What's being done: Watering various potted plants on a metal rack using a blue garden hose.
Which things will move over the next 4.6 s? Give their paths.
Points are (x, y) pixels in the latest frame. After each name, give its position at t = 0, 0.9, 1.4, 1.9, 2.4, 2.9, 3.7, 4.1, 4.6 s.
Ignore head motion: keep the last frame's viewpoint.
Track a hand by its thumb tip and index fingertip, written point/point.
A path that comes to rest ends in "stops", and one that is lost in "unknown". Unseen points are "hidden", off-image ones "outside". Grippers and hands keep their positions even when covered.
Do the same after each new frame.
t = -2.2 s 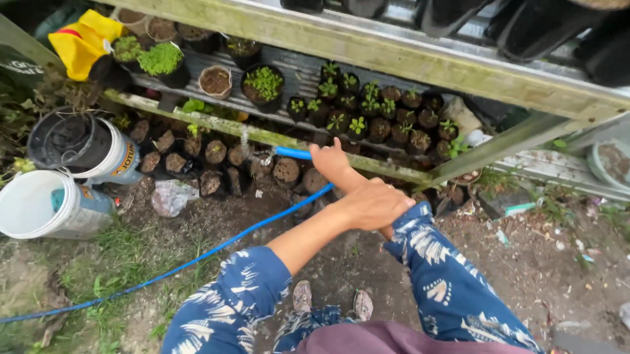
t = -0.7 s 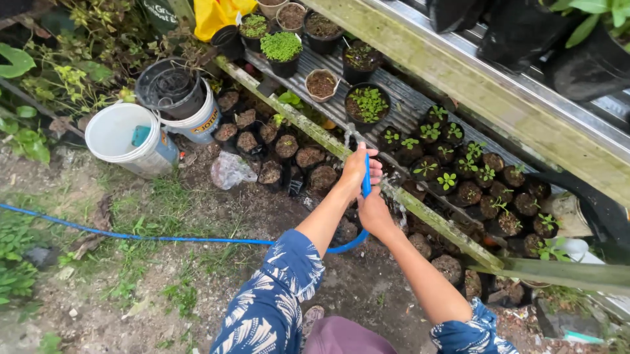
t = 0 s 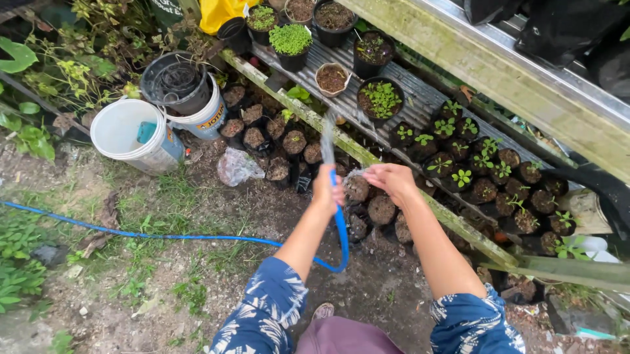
blue garden hose: (343, 236) (318, 284) (323, 340) (309, 315) (315, 340) (291, 353) (388, 260) (391, 216) (301, 260)
left hand: (338, 166)/(341, 182) (328, 223)/(327, 241) (322, 272)/(327, 291) (357, 306)/(353, 325) (389, 280)/(384, 302) (493, 248)/(474, 274) (514, 157)/(489, 185) (485, 102)/(466, 132) (511, 108)/(482, 138)
right hand: (380, 170)/(374, 165) (434, 200)/(436, 194) (462, 256)/(467, 244) (450, 281)/(459, 243) (470, 269)/(487, 236) (484, 265)/(508, 239) (540, 218)/(567, 192) (558, 130)/(577, 108) (605, 80)/outside

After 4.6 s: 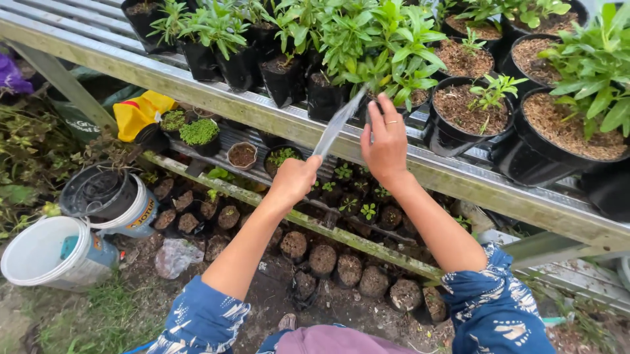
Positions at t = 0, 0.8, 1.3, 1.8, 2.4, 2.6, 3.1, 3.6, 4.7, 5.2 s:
blue garden hose: (146, 347) (244, 339) (274, 276) (260, 261) (246, 244) (241, 243) (250, 251) (243, 246) (273, 249) (376, 309)
left hand: (318, 159)/(311, 185) (327, 170)/(316, 195) (370, 181)/(354, 204) (374, 180)/(358, 202) (280, 146)/(277, 169) (271, 150)/(269, 174) (283, 153)/(281, 177) (263, 151)/(263, 173) (325, 175)/(316, 197) (455, 243)/(433, 265)
right hand: (366, 125)/(370, 109) (351, 144)/(352, 137) (405, 206)/(412, 206) (406, 202)/(409, 199) (354, 82)/(354, 75) (347, 69)/(351, 62) (350, 63)/(355, 57) (344, 64)/(354, 57) (347, 134)/(350, 113) (467, 222)/(481, 206)

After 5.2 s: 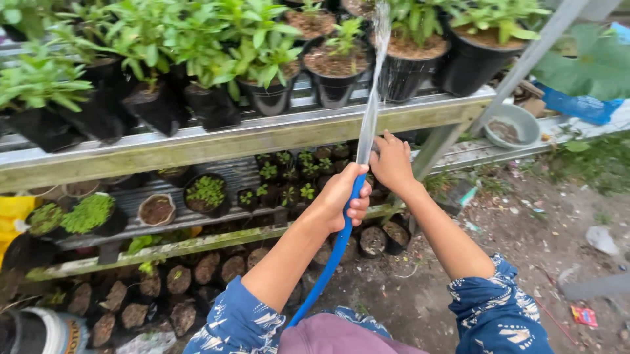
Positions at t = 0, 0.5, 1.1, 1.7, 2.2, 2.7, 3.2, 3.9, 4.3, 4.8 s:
blue garden hose: (337, 253) (405, 265) (388, 217) (382, 207) (394, 159) (393, 204) (390, 203) (365, 156) (395, 165) (365, 217)
left hand: (366, 167)/(360, 193) (411, 164)/(413, 191) (398, 142)/(398, 167) (383, 143)/(385, 165) (395, 142)/(396, 164) (383, 131)/(389, 153) (381, 133)/(387, 155) (364, 140)/(364, 162) (395, 149)/(393, 167) (373, 149)/(375, 173)
right hand: (372, 153)/(375, 135) (427, 157)/(426, 144) (398, 124)/(401, 89) (398, 89)/(405, 60) (400, 81)/(402, 71) (400, 87)/(400, 66) (394, 114)/(394, 106) (340, 158)/(336, 146) (361, 169)/(359, 154) (372, 182)/(372, 169)

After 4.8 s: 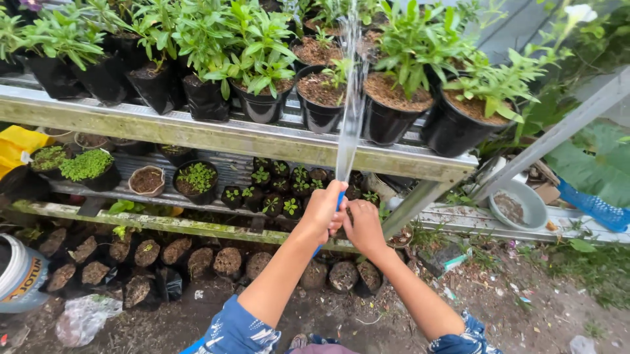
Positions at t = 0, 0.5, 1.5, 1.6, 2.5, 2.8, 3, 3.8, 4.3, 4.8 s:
blue garden hose: (319, 248) (371, 315) (327, 342) (324, 342) (314, 311) (302, 296) (363, 262) (301, 291) (296, 293) (285, 302)
left hand: (345, 184)/(341, 208) (411, 239)/(403, 264) (390, 266)/(378, 292) (386, 265)/(374, 291) (377, 245)/(361, 265) (347, 228)/(336, 250) (368, 260)/(349, 279) (337, 227)/(326, 250) (330, 227)/(320, 250) (314, 234)/(306, 259)
right hand: (345, 217)/(349, 204) (389, 268)/(393, 255) (358, 280)/(371, 275) (358, 281)/(369, 278) (293, 342)/(287, 309) (276, 305)/(275, 287) (272, 302)/(274, 286) (269, 288)/(275, 279) (264, 291)/(269, 281) (252, 300)/(258, 294)

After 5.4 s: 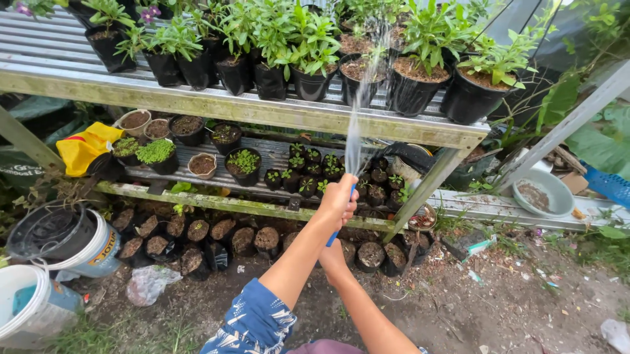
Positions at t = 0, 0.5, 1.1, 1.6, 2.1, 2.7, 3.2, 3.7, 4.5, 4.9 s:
blue garden hose: (333, 238) (335, 230) (334, 231) (341, 233) (346, 232) (346, 232) (360, 233) (367, 232) stops
left hand: (356, 179)/(351, 197) (360, 160)/(356, 183) (359, 163)/(356, 184) (378, 172)/(369, 191) (385, 172)/(375, 191) (385, 171)/(375, 190) (407, 179)/(395, 197) (414, 179)/(402, 197) (421, 181)/(407, 199) (424, 183)/(411, 200)
right hand: (310, 238)/(312, 241) (311, 236)/(312, 241) (308, 237)/(313, 245) (312, 238)/(314, 240) (314, 238)/(317, 241) (316, 236)/(318, 241) (326, 235)/(328, 240) (331, 235)/(332, 238) (335, 234)/(337, 239) (336, 234)/(339, 238)

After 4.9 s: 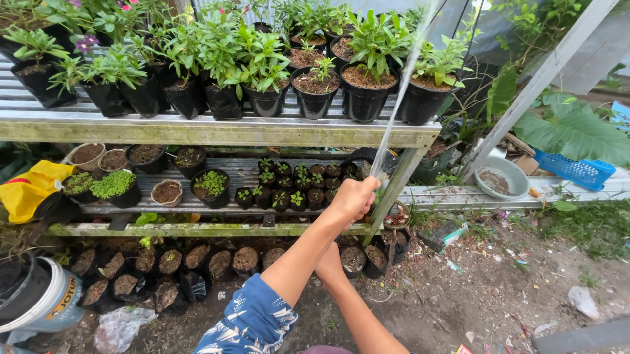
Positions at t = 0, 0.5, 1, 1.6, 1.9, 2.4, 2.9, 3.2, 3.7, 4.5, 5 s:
blue garden hose: (335, 240) (335, 240) (336, 240) (334, 241) (312, 246) (301, 242) (275, 236) (259, 232) (228, 238) (183, 237) (179, 239)
left hand: (376, 184)/(366, 201) (377, 183)/(367, 201) (379, 183)/(369, 200) (376, 193)/(363, 210) (329, 177)/(327, 196) (318, 171)/(317, 192) (279, 159)/(281, 180) (263, 158)/(265, 179) (206, 168)/(214, 189) (143, 156)/(153, 178) (136, 156)/(146, 179)
right hand: (302, 245)/(306, 248) (302, 245)/(308, 251) (304, 244)/(308, 248) (298, 249)/(303, 249) (290, 255)/(292, 260) (279, 252)/(287, 261) (262, 247)/(264, 257) (247, 244)/(248, 254) (222, 260)/(228, 269) (186, 267)/(188, 263) (183, 269)/(185, 264)

